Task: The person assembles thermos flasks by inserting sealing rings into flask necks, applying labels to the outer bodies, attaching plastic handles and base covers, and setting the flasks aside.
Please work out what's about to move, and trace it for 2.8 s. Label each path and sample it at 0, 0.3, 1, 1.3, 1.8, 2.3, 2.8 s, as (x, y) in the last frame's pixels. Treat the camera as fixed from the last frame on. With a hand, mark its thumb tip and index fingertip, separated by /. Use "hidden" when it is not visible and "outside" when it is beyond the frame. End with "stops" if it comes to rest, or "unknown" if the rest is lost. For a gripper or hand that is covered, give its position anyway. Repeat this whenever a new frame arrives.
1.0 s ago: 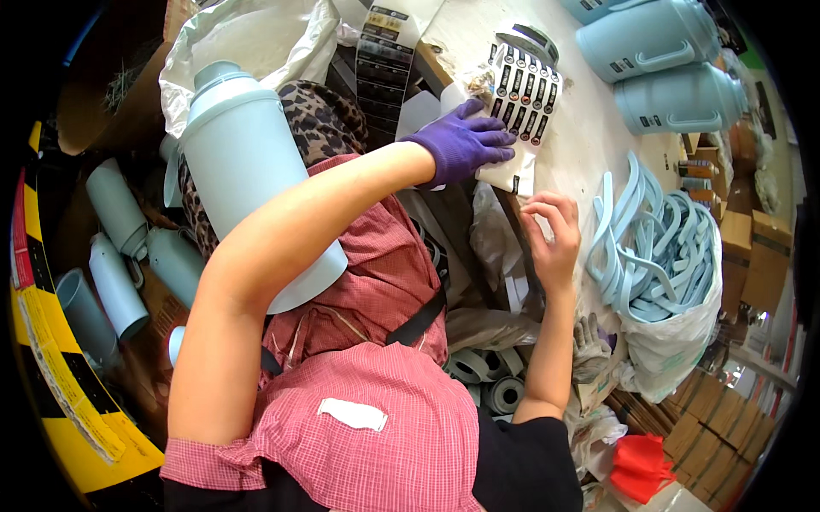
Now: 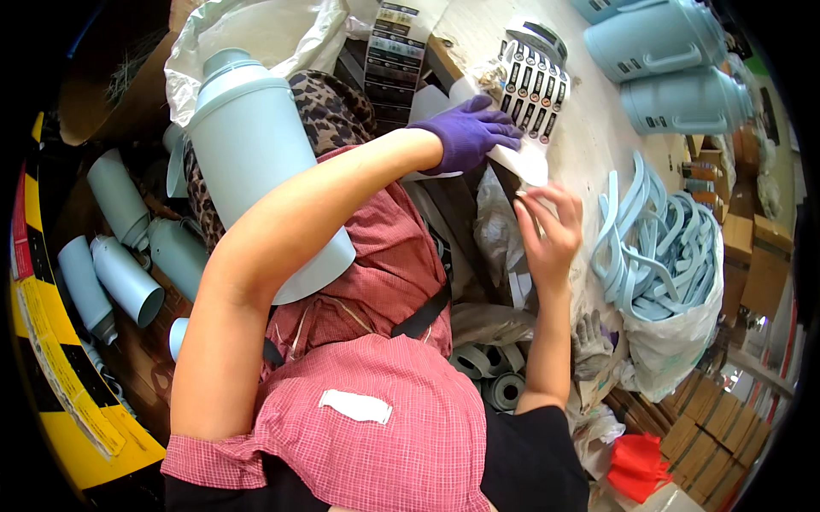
small black label sticker: (523, 188) (510, 196) (367, 155) (283, 141) (246, 132) (244, 128) (245, 123)
white backing strip of black labels: (528, 109) (525, 104) (543, 94) stops
left hand: (477, 149)/(520, 143) (467, 144)/(505, 136) (469, 139)/(505, 117) (186, 165)/(231, 153) (227, 139)/(230, 153) (227, 127)/(222, 146) (190, 155)/(199, 162)
right hand: (523, 205)/(524, 197) (522, 200)/(539, 180) (455, 247)/(464, 240) (303, 146)/(302, 143) (254, 129)/(262, 123) (251, 119)/(265, 116) (272, 93)/(292, 71)

